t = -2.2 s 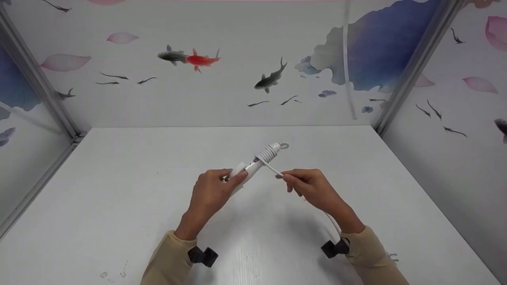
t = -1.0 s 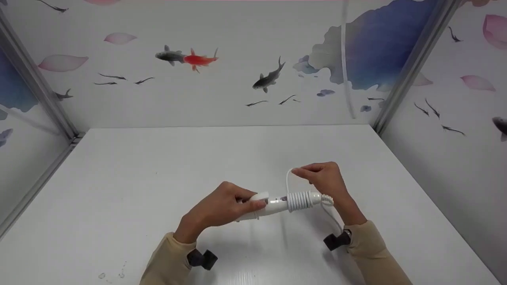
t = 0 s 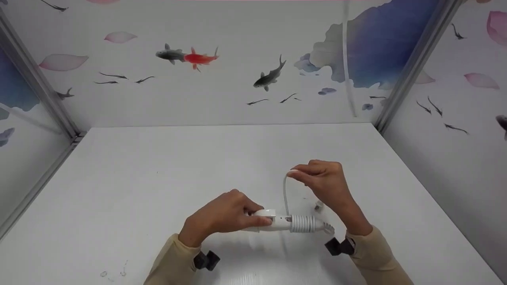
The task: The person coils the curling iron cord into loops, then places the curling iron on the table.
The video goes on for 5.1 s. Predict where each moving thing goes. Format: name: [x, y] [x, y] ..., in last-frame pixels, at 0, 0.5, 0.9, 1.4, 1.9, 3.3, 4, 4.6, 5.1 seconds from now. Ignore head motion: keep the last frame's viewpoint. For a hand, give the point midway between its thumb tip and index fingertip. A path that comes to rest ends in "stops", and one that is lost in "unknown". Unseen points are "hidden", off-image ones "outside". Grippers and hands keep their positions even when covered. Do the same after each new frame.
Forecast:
white curling iron with cord: [276, 222] [264, 200] [254, 182] [247, 170] [246, 167] [271, 211] [263, 195] [257, 185] [258, 176]
left hand: [270, 223] [261, 204] [251, 186] [242, 175] [242, 173] [264, 215] [260, 200] [254, 189] [258, 181]
right hand: [292, 174] [290, 175] [290, 177] [287, 178] [285, 179] [287, 193] [281, 186] [279, 183] [278, 190]

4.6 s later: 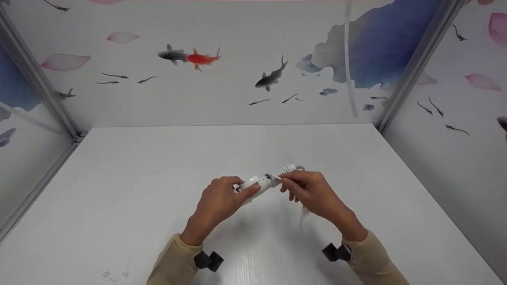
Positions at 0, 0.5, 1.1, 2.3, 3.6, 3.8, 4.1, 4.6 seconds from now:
white curling iron with cord: [260, 185] [261, 177] [262, 177] [259, 184] [251, 186] [248, 182] [246, 175] [243, 170]
left hand: [256, 189] [261, 182] [261, 181] [258, 187] [253, 188] [248, 184] [243, 178] [242, 173]
right hand: [281, 184] [281, 191] [282, 198] [276, 177] [267, 179] [265, 179] stops

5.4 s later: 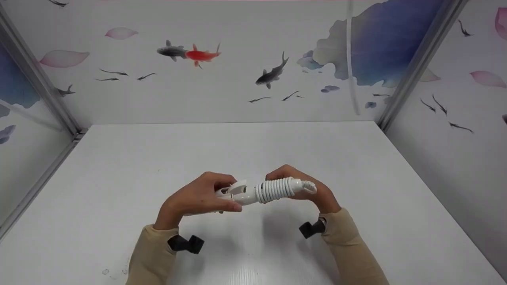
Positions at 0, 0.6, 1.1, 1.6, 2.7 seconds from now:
white curling iron with cord: [248, 195] [244, 217] [244, 203] [247, 196] hidden
left hand: [244, 204] [239, 221] [244, 208] [247, 201] unknown
right hand: [269, 197] [265, 203] [263, 187] [262, 181] unknown

